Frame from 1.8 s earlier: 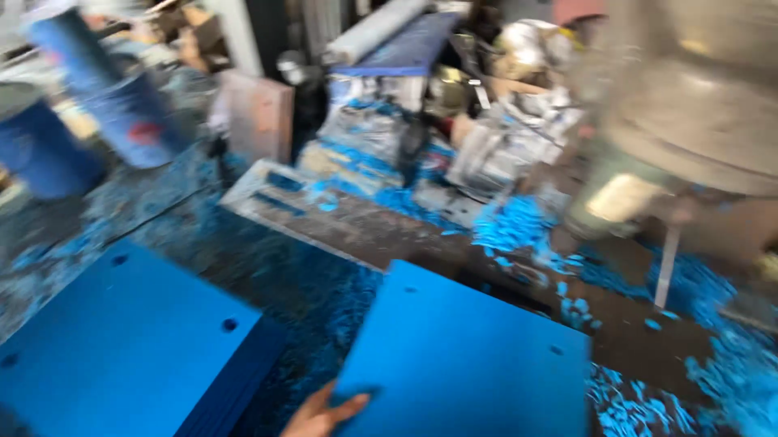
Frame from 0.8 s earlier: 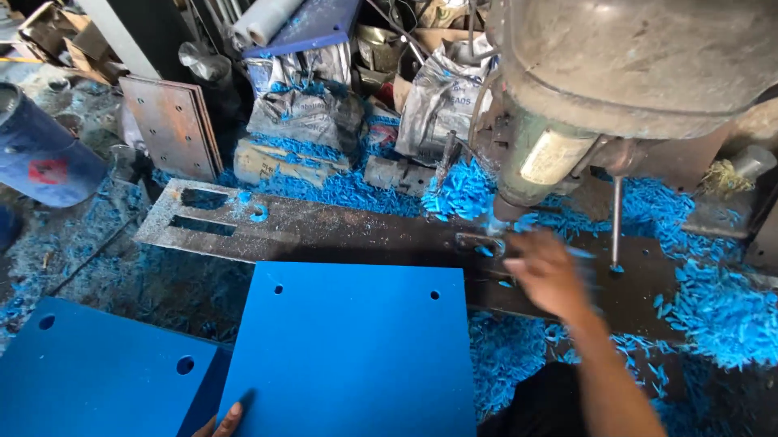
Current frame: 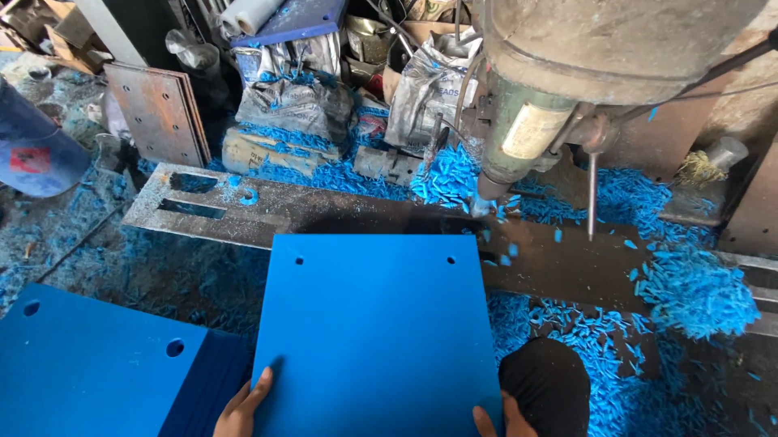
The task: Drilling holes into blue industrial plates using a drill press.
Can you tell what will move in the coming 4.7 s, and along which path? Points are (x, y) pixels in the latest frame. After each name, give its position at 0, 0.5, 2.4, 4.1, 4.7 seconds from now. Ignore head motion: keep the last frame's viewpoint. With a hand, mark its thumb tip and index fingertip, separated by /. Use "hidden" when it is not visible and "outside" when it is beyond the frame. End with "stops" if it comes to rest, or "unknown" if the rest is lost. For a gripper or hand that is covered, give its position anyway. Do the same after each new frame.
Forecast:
blue plastic plate with corner holes: (377, 346) (407, 331) (417, 325) (409, 329) (407, 331)
left hand: (265, 377)/(267, 384) (303, 332)/(312, 345) (447, 250)/(413, 205) (443, 255)/(412, 204) (442, 255)/(411, 204)
right hand: (479, 410)/(490, 391) (516, 426)/(539, 395) (694, 240)/(710, 225) unknown

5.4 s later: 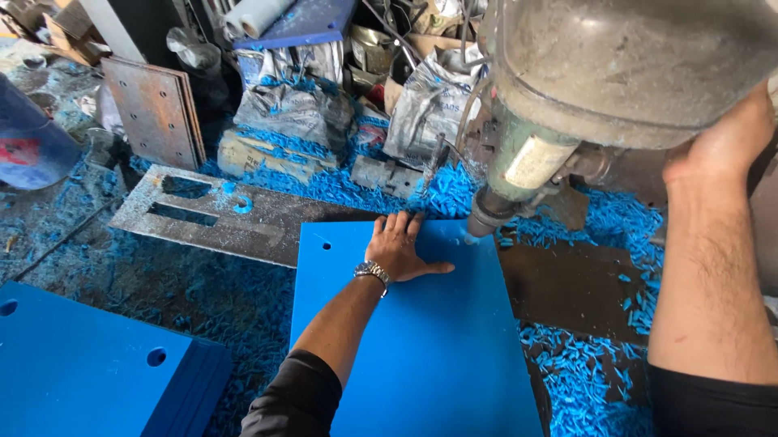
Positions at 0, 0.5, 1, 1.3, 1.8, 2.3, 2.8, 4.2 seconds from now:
drill press feed lever with black knob: hidden hidden hidden hidden hidden hidden (648, 144) (696, 142)
right hand: (768, 67)/(723, 41) (769, 65)/(725, 44) (756, 76)/(721, 58) (749, 87)/(718, 62) (751, 101)/(732, 112) (757, 96)/(733, 123) (755, 99)/(722, 88) (773, 113)/(733, 128)

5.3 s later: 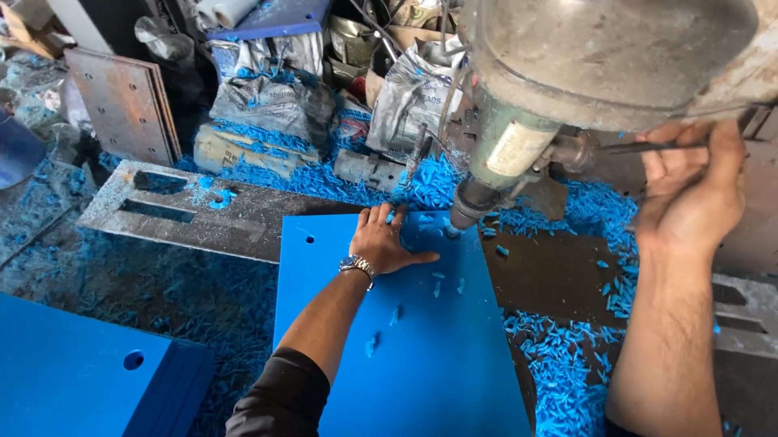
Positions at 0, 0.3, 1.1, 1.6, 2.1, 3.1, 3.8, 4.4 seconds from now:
drill press feed lever with black knob: (669, 146) (673, 147) (661, 155) (655, 160) (657, 165) (652, 177) (644, 178) (640, 183)
right hand: (732, 129)/(696, 138) (736, 129)/(702, 144) (727, 141)/(694, 152) (726, 150)/(691, 162) (723, 159)/(689, 169) (714, 179)/(681, 184) (709, 183)/(677, 188) (704, 196)/(672, 197)

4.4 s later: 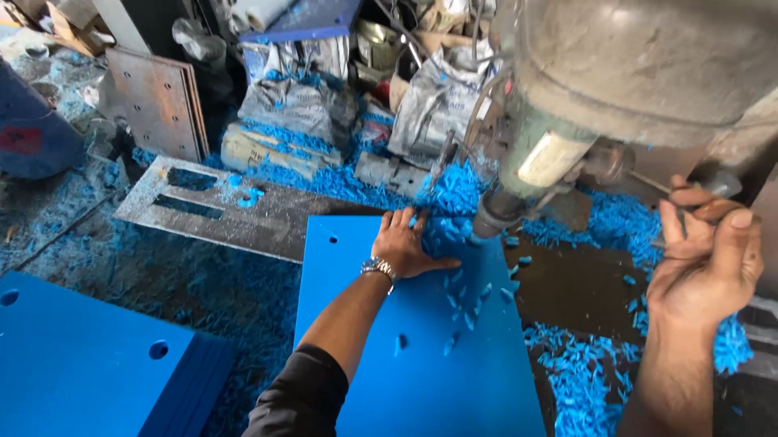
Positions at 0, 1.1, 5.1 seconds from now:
left hand: (455, 265)/(422, 209) (454, 264)/(422, 209) (459, 403)/(465, 386)
right hand: (749, 217)/(713, 216) (735, 242)/(706, 234) unknown

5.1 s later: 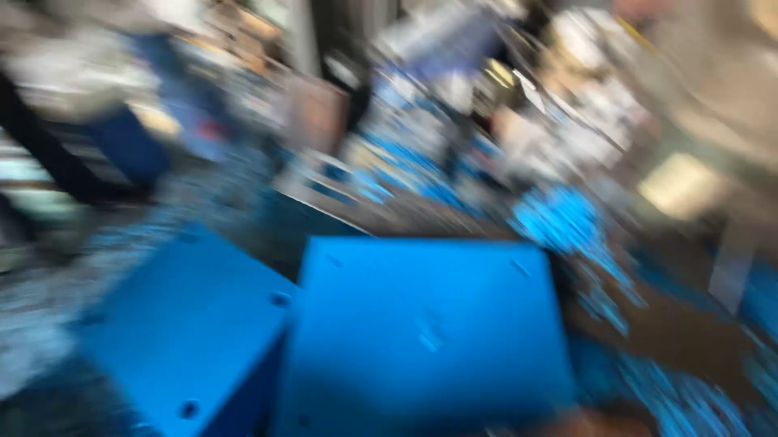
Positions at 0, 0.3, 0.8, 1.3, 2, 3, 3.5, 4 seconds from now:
blue plastic plate with corner holes: hidden (430, 368) (457, 385) (459, 394) (465, 394) (449, 382) stops
left hand: outside/(587, 423) outside/(522, 417) (374, 352)/(347, 318) (373, 361)/(349, 321) (366, 370)/(343, 336) stops

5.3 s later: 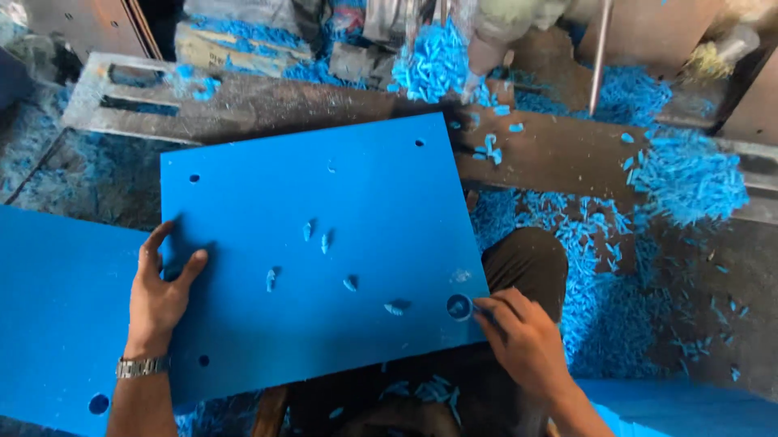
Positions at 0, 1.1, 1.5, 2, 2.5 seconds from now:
blue plastic plate with corner holes: (319, 252) (343, 228) (361, 214) (375, 210) (366, 218)
left hand: (205, 260)/(169, 226) (233, 231)/(196, 195) (254, 209)/(218, 175) (353, 138)/(345, 143) (428, 130)/(393, 87)
right hand: (478, 321)/(477, 304) (506, 310)/(502, 287) (518, 297)/(516, 272) (569, 202)/(582, 183) outside

